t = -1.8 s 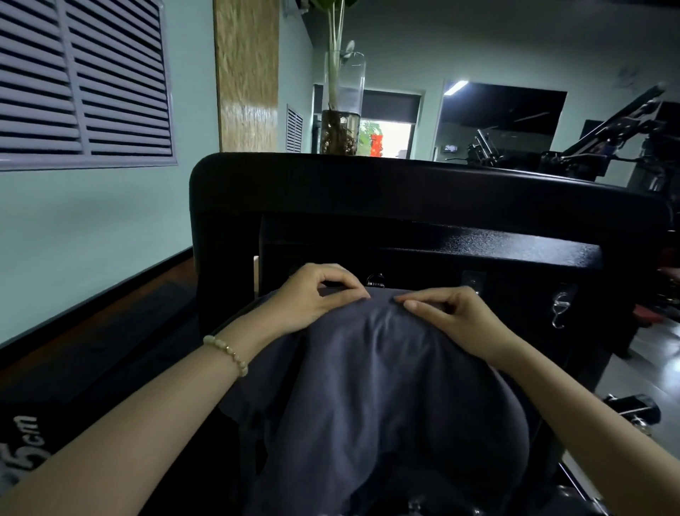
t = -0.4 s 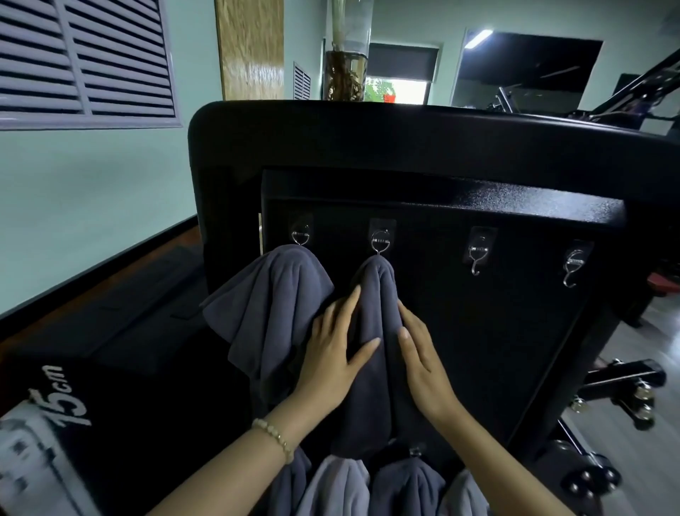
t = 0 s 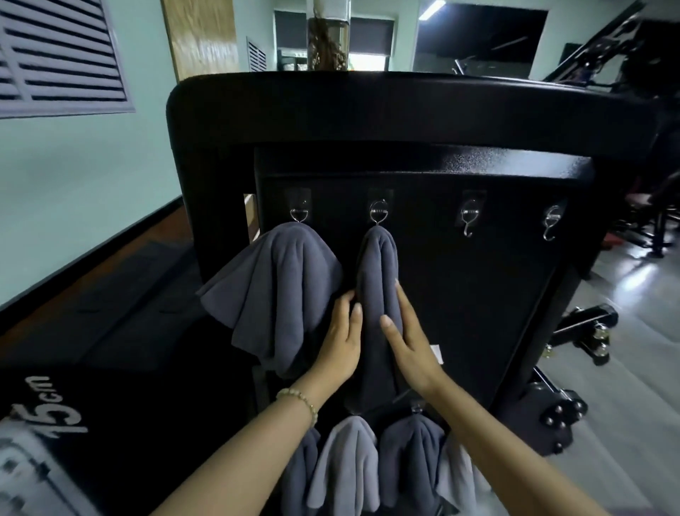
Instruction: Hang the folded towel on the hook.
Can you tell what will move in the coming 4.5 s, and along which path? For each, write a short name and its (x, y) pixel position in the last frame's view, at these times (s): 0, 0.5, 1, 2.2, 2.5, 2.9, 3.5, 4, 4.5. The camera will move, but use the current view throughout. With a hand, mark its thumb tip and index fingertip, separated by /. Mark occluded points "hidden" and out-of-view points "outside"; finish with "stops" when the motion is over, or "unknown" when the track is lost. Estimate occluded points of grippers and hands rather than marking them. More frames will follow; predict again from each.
dark grey towel: (377, 314) (363, 309) (397, 326) stops
left hand: (360, 304)/(362, 290) (353, 331)/(342, 302) (448, 427)/(441, 382) unknown
right hand: (379, 317)/(391, 281) (369, 323)/(388, 283) (486, 433)/(494, 373) unknown

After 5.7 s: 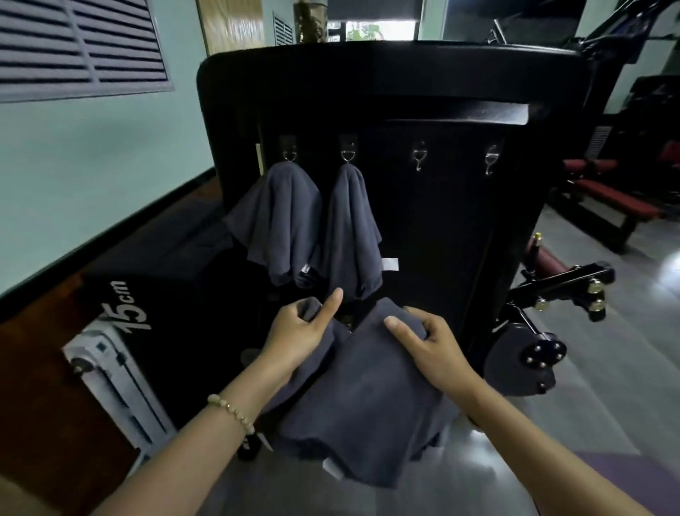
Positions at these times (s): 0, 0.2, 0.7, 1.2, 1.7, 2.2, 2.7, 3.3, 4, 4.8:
dark grey towel: (370, 399) (368, 369) (404, 329) (366, 348) (367, 342) (429, 281) (458, 210) (426, 223) (411, 227) (431, 205)
dark grey towel: (306, 362) (280, 360) (254, 352) (305, 366) (288, 351) (327, 299) (362, 231) (359, 257) (366, 256) (403, 243)
left hand: (340, 289)/(317, 323) (313, 274)/(296, 304) (330, 260)/(320, 267) (356, 260)/(344, 272) (362, 251)/(359, 257) (395, 202)/(387, 204) (420, 156)/(422, 157) (403, 170)/(407, 169) (392, 172)/(395, 173) (447, 105)/(422, 143)
right hand: (385, 314)/(390, 337) (386, 282)/(406, 314) (402, 246)/(418, 277) (372, 254)/(332, 265) (368, 252)/(356, 277) (434, 195)/(420, 191) (455, 159)/(442, 158) (432, 171)/(421, 173) (406, 176)/(410, 165) (404, 185)/(386, 182)

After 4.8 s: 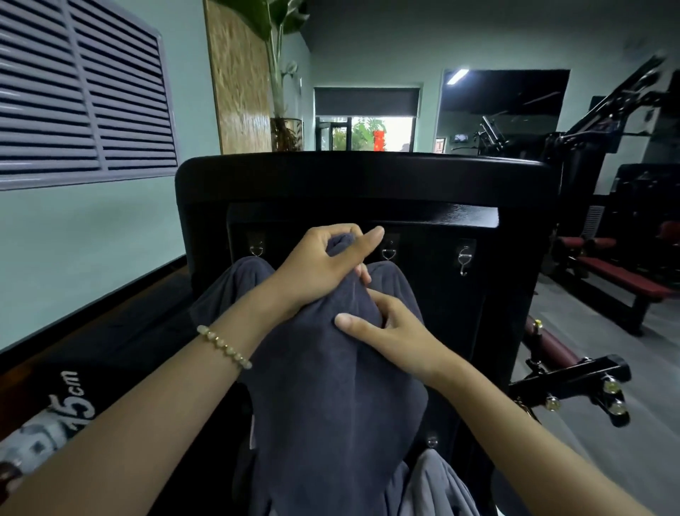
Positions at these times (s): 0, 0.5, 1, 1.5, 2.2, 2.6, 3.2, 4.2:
dark grey towel: (335, 388) outside outside outside (508, 349) (465, 314) (483, 338) (496, 331)
left hand: (383, 233)/(361, 268) (576, 365)/(551, 343) (658, 415)/(638, 410) (520, 373)/(492, 403) (477, 279)/(477, 279) (460, 256)/(457, 247) (448, 289)/(452, 277) (394, 303)/(373, 287)
right hand: (338, 316)/(325, 306) (590, 436)/(578, 403) (666, 510)/(642, 469) (582, 379)/(532, 391) (525, 288)/(509, 283) (481, 265)/(473, 260) (478, 283)/(469, 268) (447, 325)/(446, 295)

